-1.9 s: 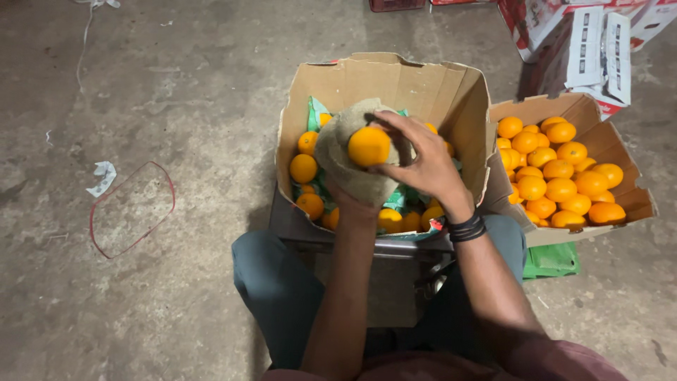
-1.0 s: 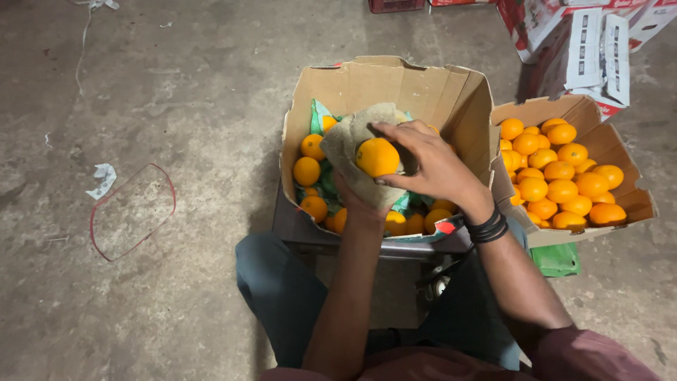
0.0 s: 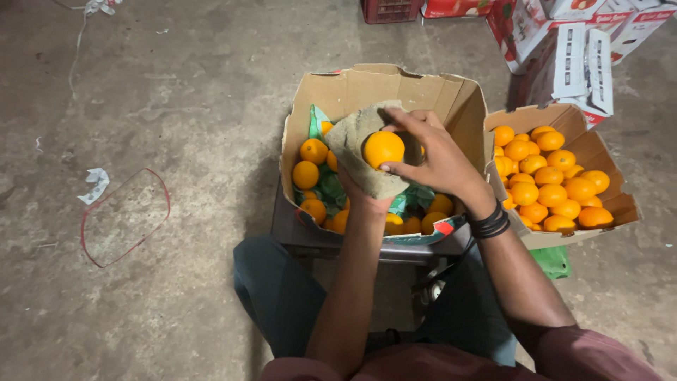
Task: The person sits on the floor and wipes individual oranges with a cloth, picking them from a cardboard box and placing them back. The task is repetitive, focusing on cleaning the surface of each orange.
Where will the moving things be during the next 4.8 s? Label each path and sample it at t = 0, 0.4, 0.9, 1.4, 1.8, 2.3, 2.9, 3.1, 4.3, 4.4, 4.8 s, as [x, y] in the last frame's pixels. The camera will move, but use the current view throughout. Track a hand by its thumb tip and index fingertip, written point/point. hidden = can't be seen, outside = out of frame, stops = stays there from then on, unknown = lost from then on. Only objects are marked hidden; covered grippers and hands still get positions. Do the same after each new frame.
orange: [384, 150] [385, 132] [385, 128] [382, 150] [379, 155] [375, 159] [377, 157] [379, 127] [376, 147] [377, 148] [393, 175]
left hand: [338, 144]/[371, 120] [340, 138]/[370, 115] [342, 144]/[372, 119] [345, 143]/[373, 123] [342, 151]/[368, 129] [341, 152]/[363, 130] [339, 155]/[365, 131] [337, 158]/[364, 132] [339, 158]/[364, 130] [367, 161]/[362, 133] [337, 154]/[364, 131]
right hand: [385, 171]/[387, 105] [376, 159]/[391, 94] [378, 155]/[384, 98] [386, 169]/[382, 128] [384, 172]/[383, 129] [388, 177]/[373, 135] [387, 171]/[378, 130] [385, 152]/[384, 108] [387, 169]/[379, 122] [384, 169]/[375, 123] [401, 193]/[386, 153]

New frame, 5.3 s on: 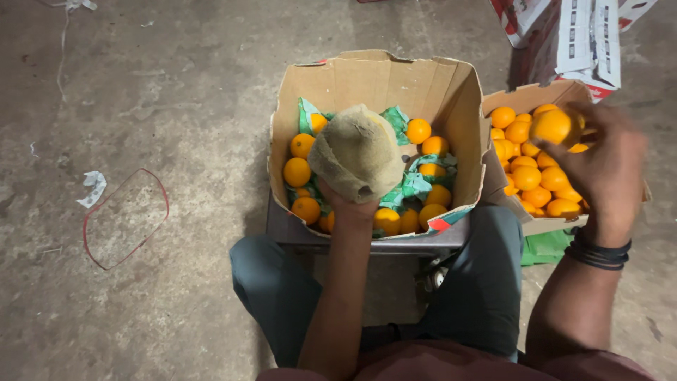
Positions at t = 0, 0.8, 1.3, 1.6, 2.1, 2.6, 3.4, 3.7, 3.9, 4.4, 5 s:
beige wiping cloth: [357, 153] [364, 174] [373, 179] [358, 169] [355, 161] [356, 156] [358, 155] [361, 158] stops
orange: [552, 127] [529, 148] stops
orange: [297, 171] [297, 171] [294, 173] [331, 106] [369, 161] [362, 149] [373, 149] [374, 154] [372, 159] [371, 156] [370, 163]
left hand: [317, 154]/[343, 129] [328, 163]/[352, 143] [331, 171]/[354, 151] [324, 163]/[346, 140] [325, 162]/[351, 137] [332, 150]/[355, 128] [334, 153]/[363, 130] [335, 155]/[360, 132] [334, 159]/[357, 136] [330, 161]/[356, 134] [329, 154]/[354, 130]
right hand: [541, 143]/[570, 109] [314, 155]/[294, 137] [306, 182]/[293, 162] [338, 129]/[330, 90] [366, 177]/[357, 143] [375, 169]/[371, 133] [378, 171]/[378, 132] [374, 167]/[375, 134] [376, 176]/[374, 140] [376, 176]/[379, 138] [376, 179]/[373, 148]

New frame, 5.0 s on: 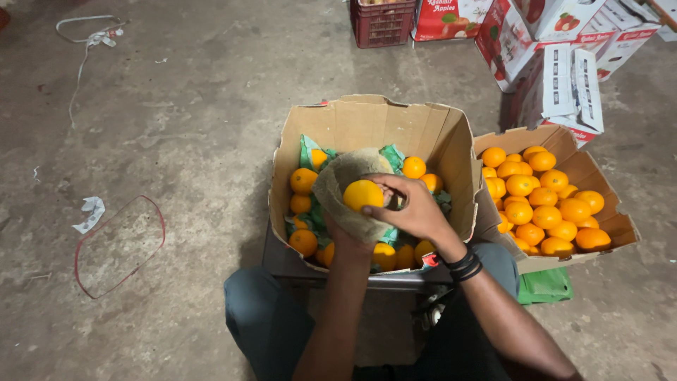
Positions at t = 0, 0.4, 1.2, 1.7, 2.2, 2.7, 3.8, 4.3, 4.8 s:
left hand: [324, 188]/[349, 166] [327, 186]/[348, 165] [328, 189]/[350, 168] [323, 192]/[347, 168] [318, 192]/[340, 165] [354, 197]/[349, 173] [323, 189]/[347, 168] stops
right hand: [369, 213]/[366, 183] [367, 206]/[370, 173] [365, 202]/[373, 166] [372, 211]/[366, 179] [370, 203]/[362, 173] [369, 209]/[368, 172] [365, 210]/[369, 174] [366, 215]/[372, 180] [368, 207]/[372, 170]

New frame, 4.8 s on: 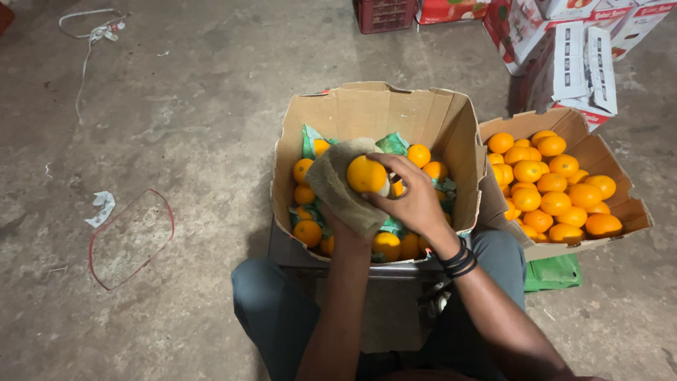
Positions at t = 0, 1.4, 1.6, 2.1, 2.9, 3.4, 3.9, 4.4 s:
beige wiping cloth: [346, 187] [347, 184] [346, 186] [345, 182] [358, 178] [363, 153] [360, 155] [358, 159]
orange: [366, 175] [362, 184] [373, 174] [369, 168] [370, 170] [382, 139] [375, 145] [371, 149]
left hand: [325, 181]/[349, 158] [357, 175]/[356, 150] [337, 170]/[355, 148] [352, 169]/[358, 146] [333, 171]/[359, 150] [344, 137]/[368, 116] stops
right hand: [369, 196]/[373, 157] [375, 182]/[378, 155] [371, 192]/[379, 153] [375, 185]/[379, 150] [375, 188]/[378, 153] [378, 159]/[392, 124] [376, 164]/[382, 126] [376, 171]/[381, 130]

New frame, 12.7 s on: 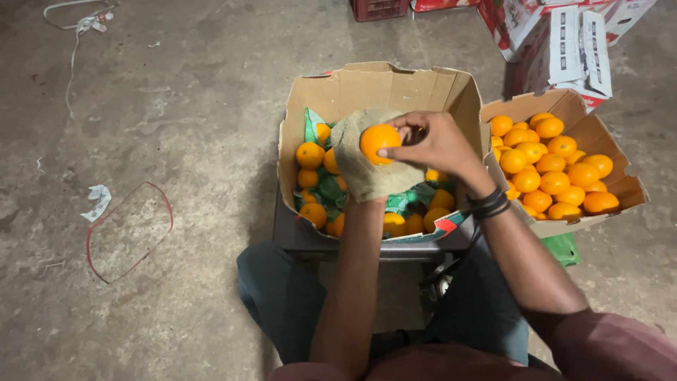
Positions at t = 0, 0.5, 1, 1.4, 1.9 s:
right hand: [385, 152]/[389, 130] [384, 153]/[389, 129] [393, 167]/[390, 129] [382, 166]/[390, 126] [384, 162]/[381, 127]

